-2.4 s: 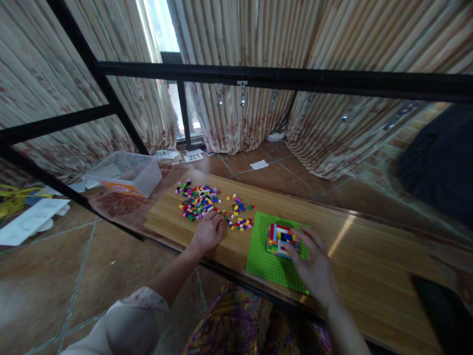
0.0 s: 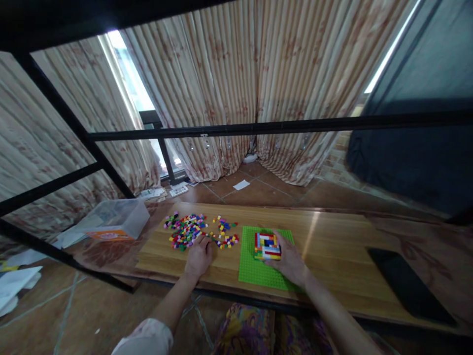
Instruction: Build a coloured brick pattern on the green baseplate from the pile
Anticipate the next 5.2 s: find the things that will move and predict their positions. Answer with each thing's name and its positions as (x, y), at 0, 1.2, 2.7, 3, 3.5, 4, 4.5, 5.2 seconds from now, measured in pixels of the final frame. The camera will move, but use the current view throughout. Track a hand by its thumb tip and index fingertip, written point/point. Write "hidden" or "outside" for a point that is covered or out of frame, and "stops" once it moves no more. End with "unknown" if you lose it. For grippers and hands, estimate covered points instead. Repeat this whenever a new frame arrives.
left hand: (208, 245)/(213, 245) (226, 229)/(228, 227) (266, 244)/(271, 233) (265, 244)/(270, 231) (267, 238)/(267, 229) (264, 239)/(266, 231) (264, 240)/(267, 231) (222, 225)/(224, 219)
right hand: (269, 259)/(273, 230) (275, 259)/(282, 236) stops

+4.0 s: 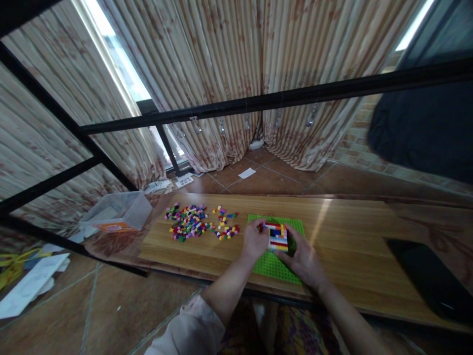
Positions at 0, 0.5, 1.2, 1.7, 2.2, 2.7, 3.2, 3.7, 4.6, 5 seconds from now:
pink brick: hidden hidden hidden hidden (241, 225) (271, 251) (287, 259) (296, 257) (269, 229) (272, 231)
blue brick: hidden hidden hidden hidden (242, 231) (255, 242) (273, 257) (215, 250) hidden hidden
left hand: (265, 229)/(267, 221) (266, 230)/(269, 221) (221, 215)/(223, 210) (224, 215)/(229, 213) (241, 224)/(243, 221) (275, 247)/(271, 243) (276, 260)/(274, 255) (223, 251)/(224, 247) stops
right hand: (276, 250)/(286, 224) (277, 250)/(286, 226) (277, 250)/(287, 226) (276, 250)/(287, 226) (277, 249)/(286, 225) (271, 254)/(267, 245) (286, 259)/(282, 252) (295, 257)/(294, 251) (275, 229)/(273, 229) (274, 229)/(275, 228)

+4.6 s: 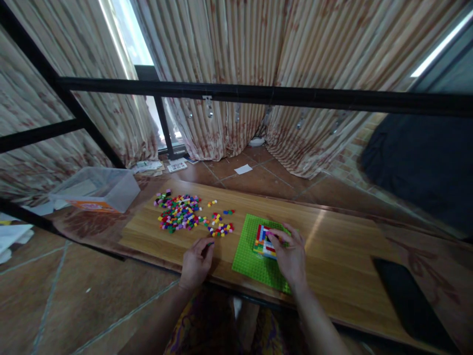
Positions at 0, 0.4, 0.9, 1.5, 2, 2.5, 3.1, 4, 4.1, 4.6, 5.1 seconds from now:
blue brick: hidden hidden hidden (219, 255) (263, 277) (300, 271) (293, 267) (265, 235) (267, 236) (274, 241) (284, 253)
green brick: hidden hidden hidden (215, 256) (259, 278) (248, 277) hidden hidden hidden hidden hidden
left hand: (213, 246)/(216, 242) (213, 246)/(216, 243) (212, 246)/(216, 243) (220, 257)/(223, 251) (263, 286)/(266, 267) (256, 280)/(254, 272) (209, 246)/(217, 243) (208, 236)/(212, 232) (208, 236)/(212, 233) (212, 237)/(216, 231) (228, 230)/(231, 229)
right hand: (273, 234)/(270, 233) (271, 234)/(271, 232) (268, 232)/(274, 224) (279, 243)/(282, 235) (265, 284)/(261, 276) (301, 277)/(299, 273) (296, 270)/(298, 266) (268, 238)/(265, 234) (269, 239)/(266, 234) (275, 245)/(277, 243) (284, 257)/(286, 253)

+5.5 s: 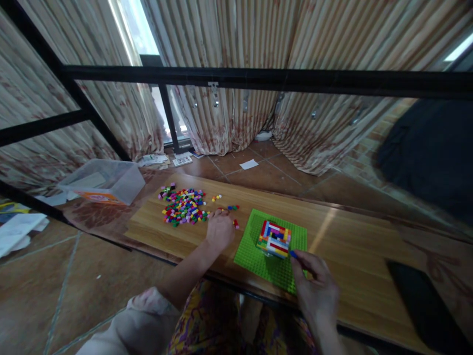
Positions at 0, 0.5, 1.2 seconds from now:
left hand: (233, 224)/(233, 225) (227, 223)/(231, 224) (267, 234)/(270, 235)

